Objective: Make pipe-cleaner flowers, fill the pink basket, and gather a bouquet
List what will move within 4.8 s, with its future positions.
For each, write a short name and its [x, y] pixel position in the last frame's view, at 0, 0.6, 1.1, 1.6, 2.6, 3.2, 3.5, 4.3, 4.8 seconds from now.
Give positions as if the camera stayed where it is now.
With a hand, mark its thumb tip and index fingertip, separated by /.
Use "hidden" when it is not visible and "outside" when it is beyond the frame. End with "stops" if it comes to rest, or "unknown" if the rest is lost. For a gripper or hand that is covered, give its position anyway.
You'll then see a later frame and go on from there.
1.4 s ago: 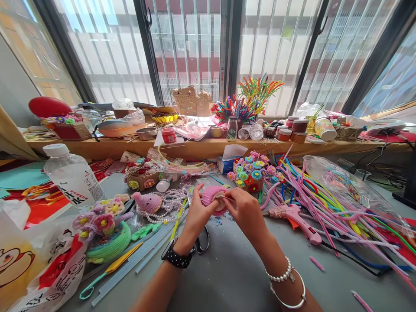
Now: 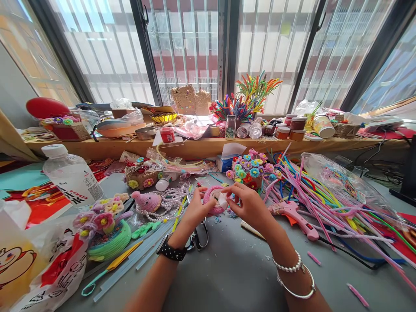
left hand: [215, 199]/[208, 189] [219, 198]/[211, 189] [218, 198]/[209, 188] [218, 193]/[211, 187] [218, 194]/[207, 183] [217, 193]/[213, 186] [219, 196]/[210, 184] [219, 193]/[213, 189] [218, 191]/[214, 187]
right hand: [229, 200]/[221, 195] [222, 200]/[223, 202] [221, 203]/[221, 205] [223, 197]/[222, 197] [222, 202]/[223, 205] [223, 196]/[220, 195] [224, 195]/[224, 197] [225, 196]/[225, 201] [222, 196]/[220, 199]

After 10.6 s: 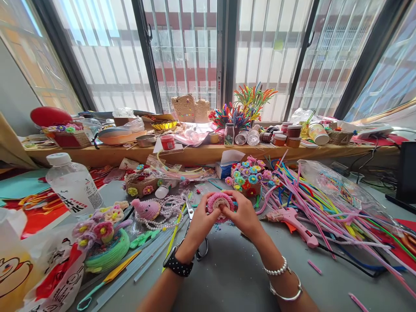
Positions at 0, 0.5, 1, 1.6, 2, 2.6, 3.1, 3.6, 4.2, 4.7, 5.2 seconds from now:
right hand: [224, 207]/[222, 194] [224, 208]/[220, 195] [223, 206]/[221, 197] [225, 205]/[223, 207] [224, 205]/[223, 201] [226, 206]/[221, 194] [226, 211]/[218, 201] [225, 211]/[216, 197] [224, 211]/[218, 198] [224, 210]/[220, 195] [223, 206]/[223, 194]

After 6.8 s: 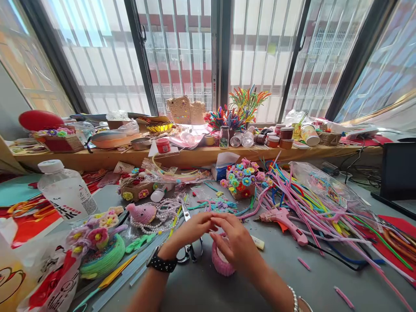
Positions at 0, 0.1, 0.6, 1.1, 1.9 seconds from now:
left hand: [219, 223]/[224, 225] [208, 212]/[213, 213] [203, 212]/[205, 214] [202, 221]/[201, 219] [212, 221]/[216, 214]
right hand: [213, 237]/[210, 220] [204, 246]/[207, 217] [197, 257]/[201, 233] [198, 257]/[202, 243] [262, 184]/[257, 185]

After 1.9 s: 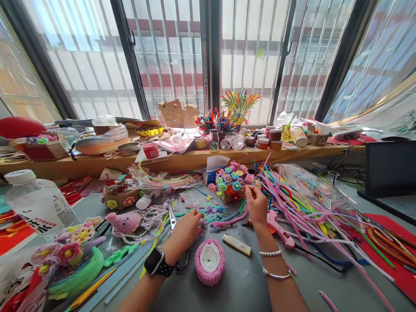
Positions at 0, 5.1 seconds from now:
bunch of long multicolored pipe cleaners: [302, 215] [308, 208]
left hand: [198, 228]/[203, 220] [213, 247]/[212, 244]
right hand: [247, 188]/[243, 189] [306, 188]/[303, 186]

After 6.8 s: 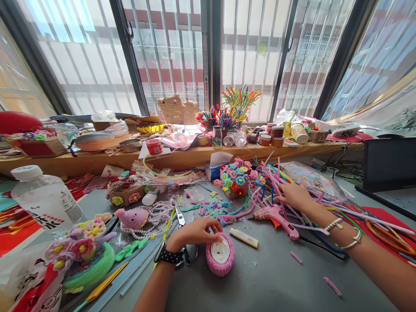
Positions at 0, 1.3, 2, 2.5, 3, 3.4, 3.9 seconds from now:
right hand: [279, 195]/[280, 193] [287, 193]/[287, 193] [281, 193]/[285, 197] [290, 173]/[287, 177] [288, 190]/[286, 193] [296, 190]/[295, 186] [289, 183]/[286, 181]

